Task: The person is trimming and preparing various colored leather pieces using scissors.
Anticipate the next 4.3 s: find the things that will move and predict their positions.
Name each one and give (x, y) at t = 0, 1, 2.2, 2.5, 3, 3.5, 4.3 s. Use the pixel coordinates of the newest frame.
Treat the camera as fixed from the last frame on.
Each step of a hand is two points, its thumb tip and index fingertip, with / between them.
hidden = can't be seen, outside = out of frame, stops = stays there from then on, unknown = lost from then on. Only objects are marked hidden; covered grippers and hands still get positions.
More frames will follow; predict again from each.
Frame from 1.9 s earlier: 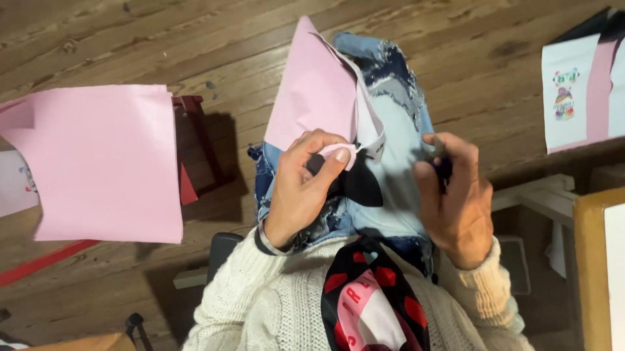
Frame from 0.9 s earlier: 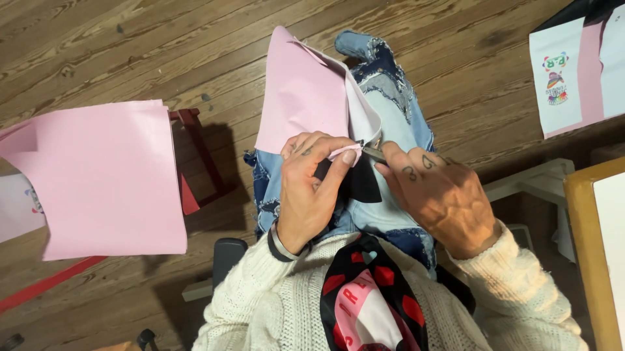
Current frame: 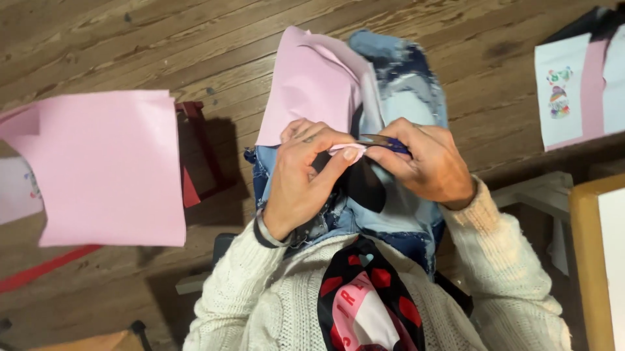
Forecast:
stitched pink, black and white leather piece: (330, 107) (335, 104) (337, 98) (311, 95) (330, 125) (367, 92) (356, 115)
blue-handled thread snips: (387, 143) (405, 150) (376, 133) (369, 147) (378, 75) (408, 91) (438, 107)
left hand: (357, 148)/(359, 150) (357, 143)/(360, 139) (353, 142)/(358, 144) (341, 137)/(346, 138) (338, 107)/(324, 96) (302, 138)/(312, 149) (332, 96)/(329, 72)
right hand: (371, 149)/(379, 144) (396, 156)/(409, 145) (370, 150)/(364, 133) (360, 140)/(358, 133) (359, 97)/(375, 84) (403, 156)/(419, 148) (418, 98)/(432, 115)

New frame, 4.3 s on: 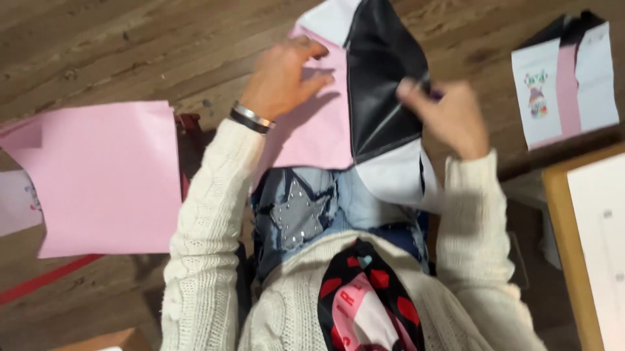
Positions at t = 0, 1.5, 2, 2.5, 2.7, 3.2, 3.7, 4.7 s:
stitched pink, black and white leather piece: (353, 102) (348, 81) (362, 84) (364, 80) (367, 81) (365, 80) stops
blue-handled thread snips: (433, 94) (414, 163) (376, 154) (374, 152) (374, 151) (379, 154) (372, 147) (379, 163)
left hand: (329, 82)/(326, 59) (358, 136)/(359, 132) (366, 139)/(369, 134) (367, 136)/(371, 133) (367, 136)/(371, 133) (367, 136)/(369, 132) (368, 135)/(369, 129) (369, 139)/(370, 139)
right hand: (412, 85)/(427, 103) (432, 152)/(407, 161) (382, 159)/(371, 162) (376, 158)/(370, 160) (376, 155)/(369, 159) (373, 145)/(374, 150) (375, 151)/(369, 153) (374, 158)/(376, 163)

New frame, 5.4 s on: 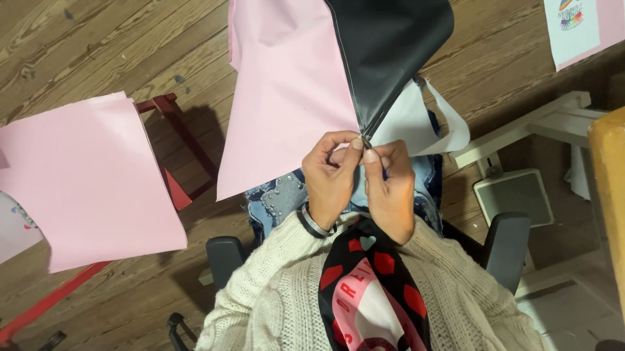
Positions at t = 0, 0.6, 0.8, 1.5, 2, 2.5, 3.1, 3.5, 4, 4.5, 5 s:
blue-handled thread snips: (370, 149) (369, 157) (368, 153) (373, 152) (361, 148) (359, 142) (358, 138) (360, 137) (370, 144) (368, 147) (375, 158)
left hand: (355, 144)/(359, 137) (360, 149)/(360, 145) (355, 147)/(353, 147) (351, 147)/(357, 131) (350, 137)/(350, 131) (352, 131)/(352, 130) (355, 133)/(355, 132) (355, 136)/(356, 134) (351, 138)/(352, 137) (357, 144)/(358, 143) (358, 149)/(359, 145)
right hand: (371, 151)/(368, 156) (369, 149)/(370, 135) (369, 151)/(368, 135) (366, 145)/(370, 134) (371, 157)/(354, 160) (364, 150)/(350, 147) (365, 145)/(349, 148) (368, 139)/(356, 155) (380, 141)/(363, 164) (378, 149)/(361, 167) (385, 150)/(365, 166)

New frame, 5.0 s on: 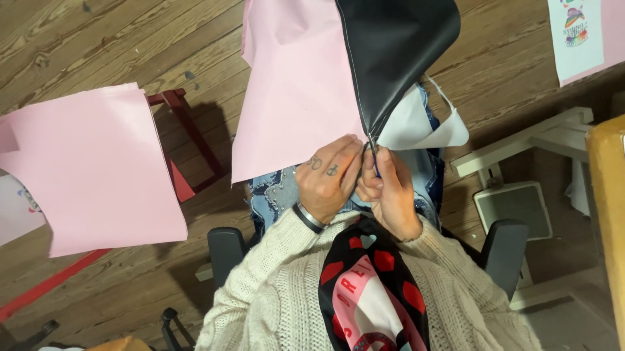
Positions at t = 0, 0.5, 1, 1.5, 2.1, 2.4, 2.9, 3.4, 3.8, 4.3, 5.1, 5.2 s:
stitched pink, black and white leather piece: (350, 66) (343, 74) (328, 81) (337, 75) (337, 72) (332, 76) (330, 74) (324, 74) (326, 77) (333, 75) (343, 79) (344, 79)
blue-handled thread snips: (375, 158) (377, 136) (390, 112) (400, 158) (360, 153) (356, 150) (357, 149) (352, 148) (353, 148) (375, 146) (369, 142) (369, 144)
left hand: (359, 147)/(360, 144) (352, 131)/(357, 128) (347, 125)/(347, 125) (351, 132)/(349, 128) (347, 140)/(349, 141) (344, 142)/(346, 142) (338, 144)/(344, 140) (335, 153)/(342, 142) (332, 156)/(342, 143) (346, 144)/(356, 138) (357, 141)/(359, 133) (356, 142)/(359, 134)
right hand: (385, 151)/(365, 166) (372, 136)/(363, 124) (360, 115)/(361, 121) (400, 158)/(384, 162) (363, 160)/(354, 178) (357, 155)/(353, 183) (358, 156)/(357, 188) (355, 154)/(355, 187) (353, 153)/(358, 187) (385, 147)/(385, 177) (377, 149)/(372, 179) (378, 147)/(374, 179)

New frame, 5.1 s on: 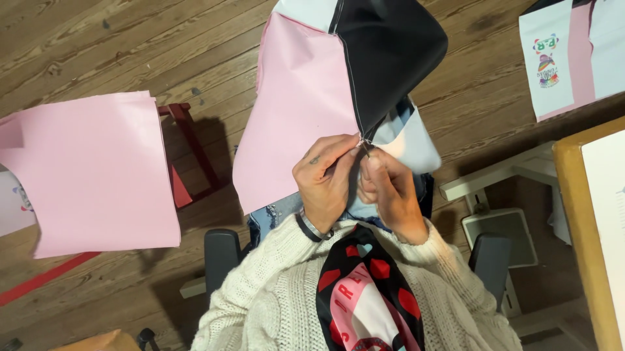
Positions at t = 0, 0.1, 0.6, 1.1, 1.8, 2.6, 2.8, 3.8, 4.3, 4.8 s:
stitched pink, black and white leather piece: (348, 90) (348, 90) (349, 92) (351, 90) (352, 87) (343, 91) (333, 78) (295, 80) (361, 83) (375, 90)
blue-handled thread snips: (367, 150) (367, 152) (373, 155) (375, 159) (372, 152) (383, 160) (384, 132) (397, 44) (440, 150) (437, 162)
left hand: (356, 148)/(359, 140) (355, 149)/(359, 141) (356, 154)/(366, 145) (351, 152)/(367, 146) (352, 153)/(365, 142) (350, 135)/(349, 136) (350, 123)/(344, 122) (343, 81)/(346, 87) (426, 115)/(427, 115) (434, 131)/(427, 133)
right hand: (375, 157)/(368, 186) (376, 155)/(370, 186) (377, 159)/(379, 193) (381, 164)/(376, 194) (374, 159)/(373, 189) (357, 158)/(382, 134) (365, 129)/(367, 124) (391, 63)/(378, 53) (450, 157)/(426, 180) (451, 159)/(430, 182)

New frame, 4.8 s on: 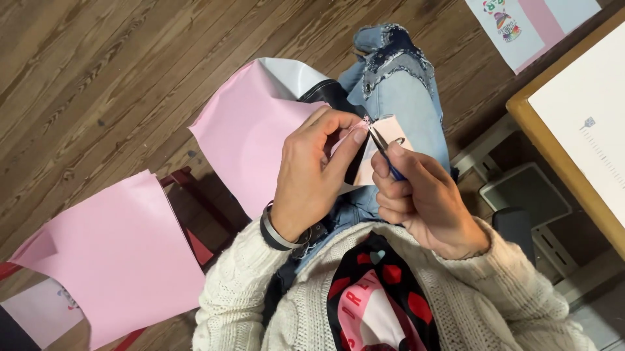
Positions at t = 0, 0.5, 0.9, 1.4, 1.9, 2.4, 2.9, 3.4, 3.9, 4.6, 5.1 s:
stitched pink, black and white leather piece: (298, 119) (308, 122) (315, 128) (314, 130) (317, 130) (306, 134) (300, 129) (297, 123) (276, 133) (274, 129) (272, 129)
blue-handled thread snips: (387, 155) (392, 156) (392, 160) (393, 164) (392, 162) (395, 157) (398, 134) (407, 131) (362, 147) (366, 172) (358, 166)
left hand: (362, 132)/(361, 135) (375, 138)/(373, 135) (382, 139)/(382, 136) (380, 139)/(379, 139) (384, 144)/(387, 141) (379, 152)/(382, 151) (356, 142)/(360, 147) (348, 133)/(353, 136) (317, 160)/(316, 148) (324, 150)/(325, 149) (331, 152)/(332, 151)
right hand: (397, 148)/(388, 175) (400, 151)/(385, 171) (398, 150)/(382, 172) (399, 152)/(383, 175) (397, 152)/(383, 174) (407, 132)/(396, 159) (367, 143)/(370, 138) (367, 134)/(369, 127) (336, 153)/(335, 142) (376, 161)/(360, 179) (367, 163)/(356, 187)

